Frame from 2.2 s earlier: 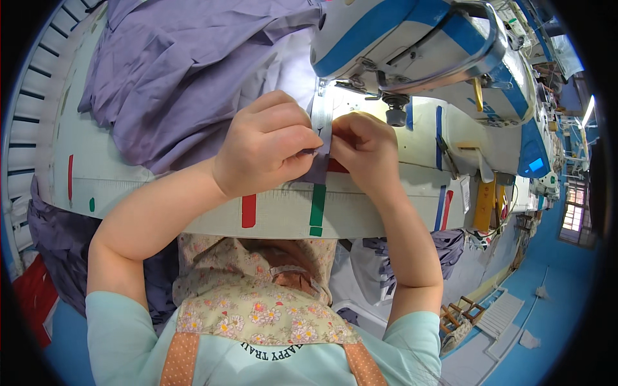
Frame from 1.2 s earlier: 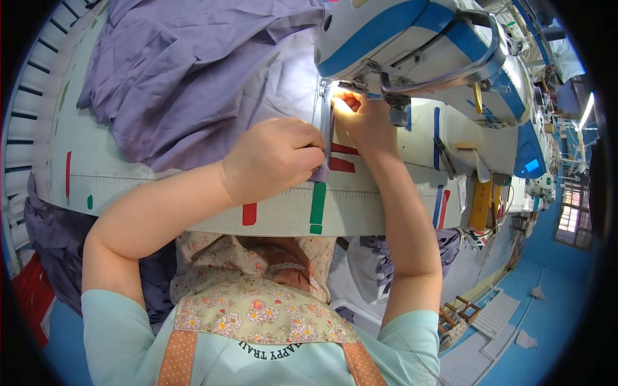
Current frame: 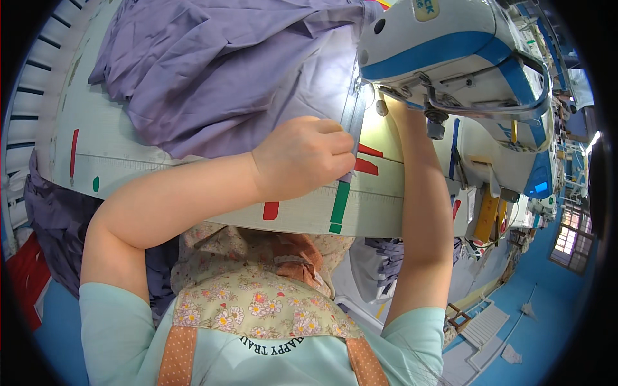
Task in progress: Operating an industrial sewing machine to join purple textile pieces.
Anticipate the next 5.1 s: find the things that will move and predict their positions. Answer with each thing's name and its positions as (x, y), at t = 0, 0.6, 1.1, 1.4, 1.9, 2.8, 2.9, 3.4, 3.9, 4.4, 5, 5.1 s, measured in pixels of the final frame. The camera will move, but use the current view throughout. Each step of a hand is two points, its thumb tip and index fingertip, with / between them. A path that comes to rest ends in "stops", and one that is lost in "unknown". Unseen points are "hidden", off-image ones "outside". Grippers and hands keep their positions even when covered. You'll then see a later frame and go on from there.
large purple fabric piece: (227, 72) (233, 74) (229, 74) (229, 74) (232, 70) (230, 51) (232, 50) (236, 45) (237, 37) (232, 35) (221, 34) (219, 21)
left hand: (329, 168)/(333, 164) (326, 164)/(336, 157) (305, 181)/(326, 168) (304, 184)/(319, 176) (297, 189)/(321, 181) (310, 162)/(336, 153) (309, 161)/(336, 152) (309, 145)/(338, 139) (317, 120)/(348, 111) (327, 99)/(344, 93) (327, 93)/(339, 72) (309, 72)/(318, 55)
right hand: (375, 95)/(373, 85) (352, 174)/(354, 151) (347, 172)/(350, 166) (348, 180)/(347, 170) (346, 187)/(341, 171) (361, 164)/(350, 142) (360, 164)/(350, 143) (364, 156)/(352, 133) (370, 131)/(355, 114) (380, 118)/(375, 106) (401, 113)/(410, 108) (397, 112)/(407, 109)

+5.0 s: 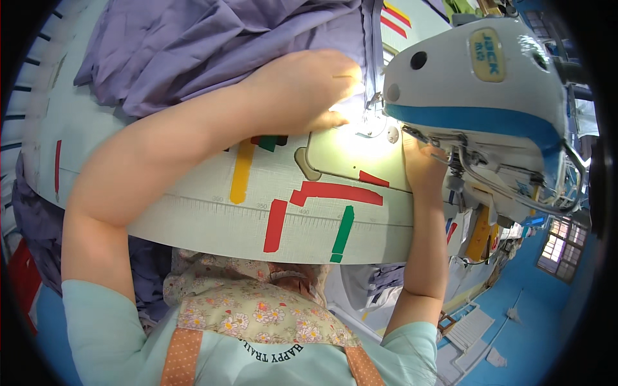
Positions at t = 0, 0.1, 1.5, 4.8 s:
large purple fabric piece: (222, 39) (221, 24) (137, 162) hidden
left hand: (335, 113)/(350, 92) (318, 90)/(330, 72) (102, 238)/(110, 221) unknown
right hand: (405, 132)/(414, 127) (402, 133)/(412, 129) (149, 64)/(169, 34) unknown

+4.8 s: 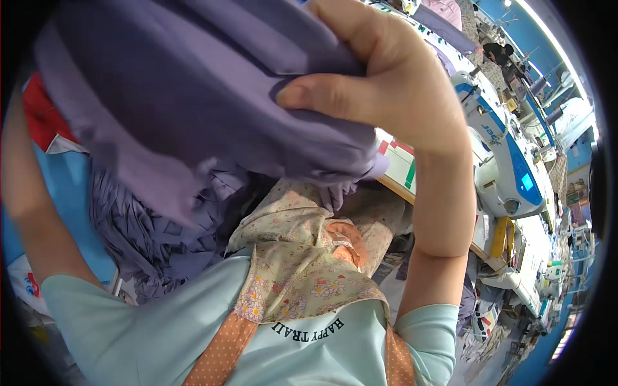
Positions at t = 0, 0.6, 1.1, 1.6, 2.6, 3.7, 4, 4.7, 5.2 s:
large purple fabric piece: (208, 101) (287, 108) (298, 130) (267, 164) (353, 204) (333, 163) (326, 162) (330, 162) (343, 157)
right hand: (287, 88)/(276, 42) (439, 177)/(432, 136) (447, 254)/(451, 242) (393, 260)/(396, 253) (393, 197)/(390, 182) (411, 166)/(415, 172) (418, 165)/(424, 168) (360, 240)/(358, 249) (414, 170)/(417, 156)

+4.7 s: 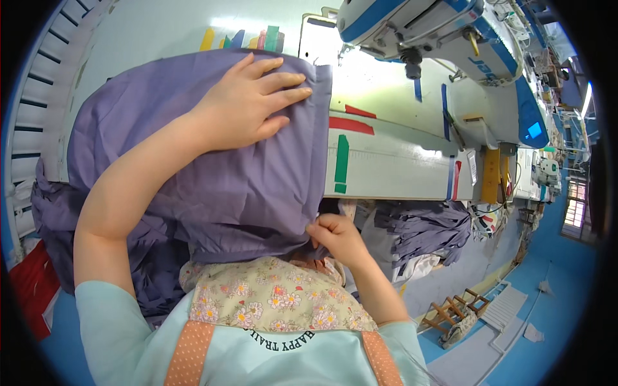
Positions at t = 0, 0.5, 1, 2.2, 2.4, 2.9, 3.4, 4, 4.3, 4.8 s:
large purple fabric piece: (217, 169) (228, 157) (233, 147) (231, 182) (232, 180) (230, 180) (226, 179) (220, 158) (224, 164) (225, 162)
left hand: (280, 116)/(305, 91) (302, 125)/(321, 96) (304, 116)/(328, 87) (363, 279)/(367, 271) (352, 272)/(355, 270) (332, 271)/(335, 250) (356, 257)/(359, 252) (322, 235)/(320, 233) (316, 240)/(316, 234) (319, 236)/(319, 232)
right hand: (304, 230)/(306, 238) (338, 117)/(335, 96) (339, 104)/(343, 82) (375, 280)/(390, 263) (369, 269)/(384, 256) (366, 277)/(367, 279) (340, 273)/(345, 257) (350, 247)/(356, 230) (329, 229)/(333, 224) (328, 246)/(333, 239)

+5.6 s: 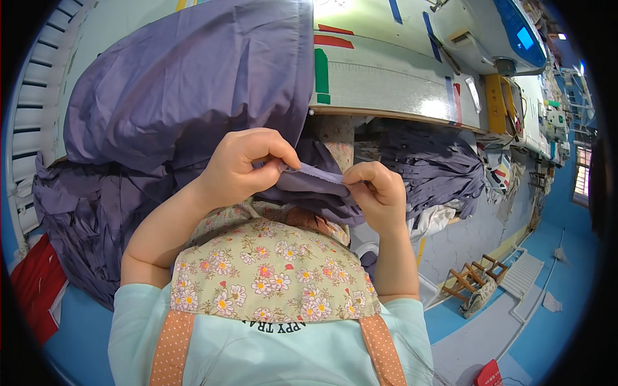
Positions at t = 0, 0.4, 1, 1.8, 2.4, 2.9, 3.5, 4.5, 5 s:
large purple fabric piece: (203, 96) (203, 97) (204, 95) (197, 98) (194, 102) (196, 99) (194, 89) (213, 74) (218, 74)
left hand: (276, 164)/(290, 164) (270, 166)/(284, 168) (288, 151)/(289, 144) (283, 140)/(291, 134) (274, 240)/(301, 229) (275, 178)/(302, 161) (288, 165)/(321, 157) (281, 61)/(303, 33) (281, 58)/(306, 30)
right hand: (347, 187)/(346, 180) (357, 187)/(349, 181) (345, 171)/(348, 161) (303, 195)/(300, 188) (305, 222)/(272, 192) (339, 197)/(340, 171) (301, 157)/(308, 147) (315, 60)/(318, 48) (324, 23)/(328, 22)

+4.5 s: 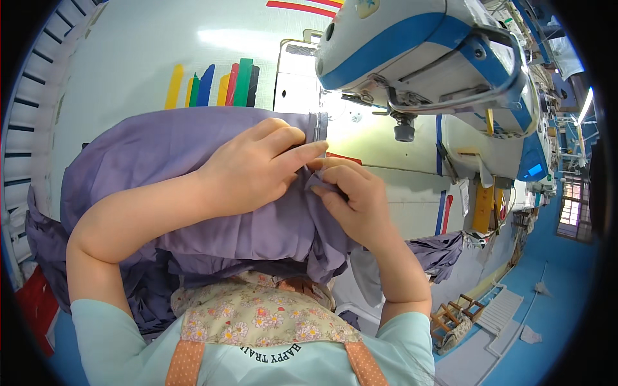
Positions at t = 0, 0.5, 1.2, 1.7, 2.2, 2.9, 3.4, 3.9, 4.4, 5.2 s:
large purple fabric piece: (212, 193) (217, 189) (221, 186) (221, 185) (220, 184) (219, 185) (219, 183) (219, 183) (221, 184) (215, 211)
left hand: (283, 177)/(310, 152) (283, 175)/(313, 149) (288, 176)/(325, 146) (288, 177)/(322, 145) (290, 175)/(323, 142) (290, 167)/(325, 136) (291, 154)/(327, 129) (294, 147)/(323, 125) (293, 148)/(323, 128) (289, 182)/(303, 160)
right hand: (318, 189)/(323, 177) (332, 133)/(337, 128) (329, 128)/(335, 128) (327, 127)/(336, 130) (339, 134)/(343, 129) (352, 137)/(333, 115) (349, 131)/(335, 110) (350, 128)/(335, 107) (350, 127)/(334, 109) (314, 310)/(298, 278)

